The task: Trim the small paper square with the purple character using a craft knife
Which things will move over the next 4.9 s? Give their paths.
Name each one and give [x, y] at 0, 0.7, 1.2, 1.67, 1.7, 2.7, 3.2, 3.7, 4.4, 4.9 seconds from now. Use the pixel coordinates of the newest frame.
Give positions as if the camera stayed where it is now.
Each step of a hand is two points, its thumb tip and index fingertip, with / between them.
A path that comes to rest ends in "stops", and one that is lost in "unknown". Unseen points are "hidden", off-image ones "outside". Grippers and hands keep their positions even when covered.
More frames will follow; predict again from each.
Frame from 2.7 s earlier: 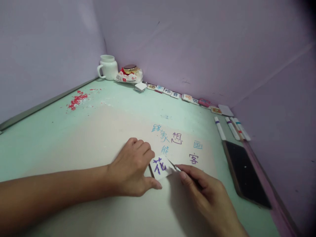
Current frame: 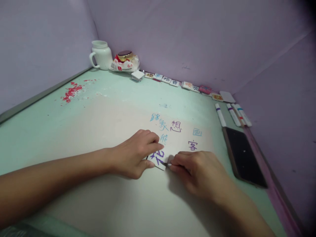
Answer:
white square tile with purple 花 character: [157, 157] [158, 158] [165, 145] [157, 149] [157, 150] [154, 155] [154, 156] [155, 157] [155, 157] [154, 151]
silver craft knife: [171, 165] [174, 179] [184, 156] [183, 155] [183, 157] [170, 166] [169, 165] [166, 165] [169, 163] [177, 160]
left hand: [152, 162]/[163, 152] [153, 161]/[165, 151] [151, 148]/[173, 145] [151, 153]/[167, 141] [151, 154]/[167, 143] [152, 164]/[161, 149] [149, 161]/[162, 152] [148, 162]/[161, 152] [149, 162]/[161, 154] [155, 165]/[156, 144]
right hand: [176, 166]/[175, 173] [176, 177]/[181, 188] [185, 157]/[181, 157] [184, 156]/[181, 161] [183, 157]/[180, 161] [175, 168]/[170, 166] [178, 167]/[169, 165] [177, 167]/[167, 166] [180, 165]/[170, 167] [178, 163]/[175, 160]

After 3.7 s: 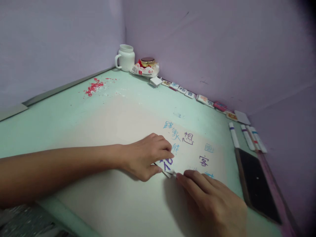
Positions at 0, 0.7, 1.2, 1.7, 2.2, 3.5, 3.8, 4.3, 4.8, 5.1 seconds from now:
silver craft knife: [177, 175] [180, 174] [188, 173] [186, 173] [187, 172] [186, 170] [184, 170] [184, 169] [181, 170] [181, 171]
left hand: [159, 168]/[173, 161] [159, 168]/[173, 163] [164, 173]/[167, 151] [169, 176]/[172, 157] [162, 171]/[169, 157] [166, 171]/[168, 158] [167, 172]/[167, 158] [169, 173]/[168, 159] [167, 172]/[167, 159] [166, 172]/[168, 158]
right hand: [190, 180]/[177, 176] [192, 179]/[180, 178] [189, 175]/[186, 172] [188, 174]/[183, 172] [187, 172]/[183, 170] [186, 170]/[183, 171] [185, 170]/[182, 172] [186, 169]/[182, 171] [185, 172]/[182, 177] [186, 173]/[183, 179]

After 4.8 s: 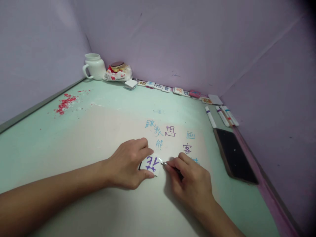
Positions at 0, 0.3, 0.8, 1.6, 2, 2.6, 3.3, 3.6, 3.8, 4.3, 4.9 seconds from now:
white square tile with purple 花 character: [151, 164] [151, 164] [151, 164] [153, 161] [153, 161] [154, 161] [153, 162] [153, 162] [153, 163] [160, 152] [160, 176]
silver craft knife: [167, 165] [167, 166] [168, 167] [169, 164] [168, 164] [170, 165] [168, 166] [168, 168] [179, 163] [186, 159] [192, 169]
left hand: [153, 171]/[153, 157] [153, 171]/[153, 157] [154, 171]/[153, 156] [153, 174]/[158, 153] [151, 171]/[160, 154] [149, 170]/[161, 157] [149, 170]/[160, 158] [148, 169]/[160, 157] [148, 168]/[160, 157] [146, 165]/[163, 165] [142, 173]/[173, 171]
right hand: [170, 165]/[170, 170] [171, 166]/[171, 172] [171, 168]/[170, 173] [177, 166]/[170, 165] [178, 164]/[169, 164] [175, 165]/[171, 164] [177, 165]/[169, 165] [175, 168]/[171, 169] [182, 165]/[178, 165] [187, 160]/[185, 159] [174, 169]/[168, 171]

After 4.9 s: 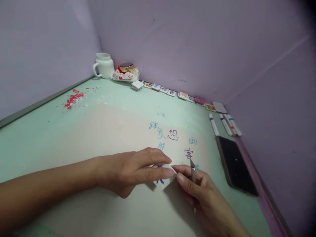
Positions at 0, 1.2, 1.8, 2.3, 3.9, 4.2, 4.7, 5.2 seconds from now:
white square tile with purple 花 character: [162, 178] [196, 149] [198, 145] [206, 145] [201, 145] [202, 145] [200, 147] [199, 149]
silver craft knife: [194, 174] [216, 180] [214, 173] [220, 174] [217, 174] [217, 174] [215, 175] [213, 176]
left hand: [145, 173]/[178, 173] [154, 183]/[172, 157] outside/[122, 230] [157, 147]/[165, 127] [130, 147]/[143, 134] [151, 126]/[155, 110] [148, 133]/[149, 122] [124, 125]/[129, 112]
right hand: [176, 172]/[169, 173] [200, 160]/[199, 161] [203, 156]/[203, 155] [211, 153]/[211, 153] [207, 155]/[207, 158] [209, 155]/[208, 157] unknown

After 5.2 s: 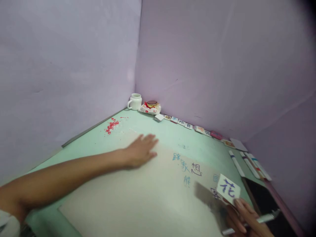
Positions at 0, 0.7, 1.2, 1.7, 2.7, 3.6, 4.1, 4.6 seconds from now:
white square tile with purple 花 character: [229, 189] [168, 188] [171, 190] [171, 189] [171, 191] stops
silver craft knife: [252, 224] [220, 222] [199, 195] [198, 194] [200, 191] [194, 189] [194, 190] [192, 195]
left hand: [153, 152]/[156, 141] [168, 186]/[164, 168] [169, 202]/[172, 183] [164, 202]/[173, 180] [167, 202]/[173, 183] unknown
right hand: [232, 200]/[229, 197] [195, 198]/[188, 199] [196, 182]/[189, 178] [196, 189]/[190, 192] [199, 191]/[195, 192] [196, 192]/[190, 191] [196, 191]/[190, 189] [196, 198]/[190, 194]

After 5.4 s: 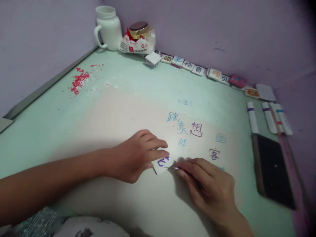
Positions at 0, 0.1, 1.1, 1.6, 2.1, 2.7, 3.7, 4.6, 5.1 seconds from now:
white square tile with purple 花 character: [162, 161] [162, 161] [162, 161] [159, 160] [157, 157] [157, 158] [157, 156] [157, 158] [158, 163]
silver craft knife: [178, 169] [177, 169] [183, 168] [186, 163] [188, 156] [185, 156] [184, 156] [183, 156] [177, 160]
left hand: [153, 163]/[168, 159] [153, 164]/[167, 159] [152, 164]/[168, 159] [155, 167]/[167, 151] [155, 169]/[164, 149] [156, 168]/[164, 151] [154, 169]/[160, 150] [155, 169]/[161, 150] [152, 172]/[161, 154]
right hand: [182, 169]/[178, 166] [180, 169]/[177, 167] [187, 169]/[182, 165] [188, 166]/[184, 159] [196, 168]/[185, 154] [191, 164]/[182, 154] [188, 161]/[180, 152] [188, 163]/[179, 154] [190, 172]/[177, 158]

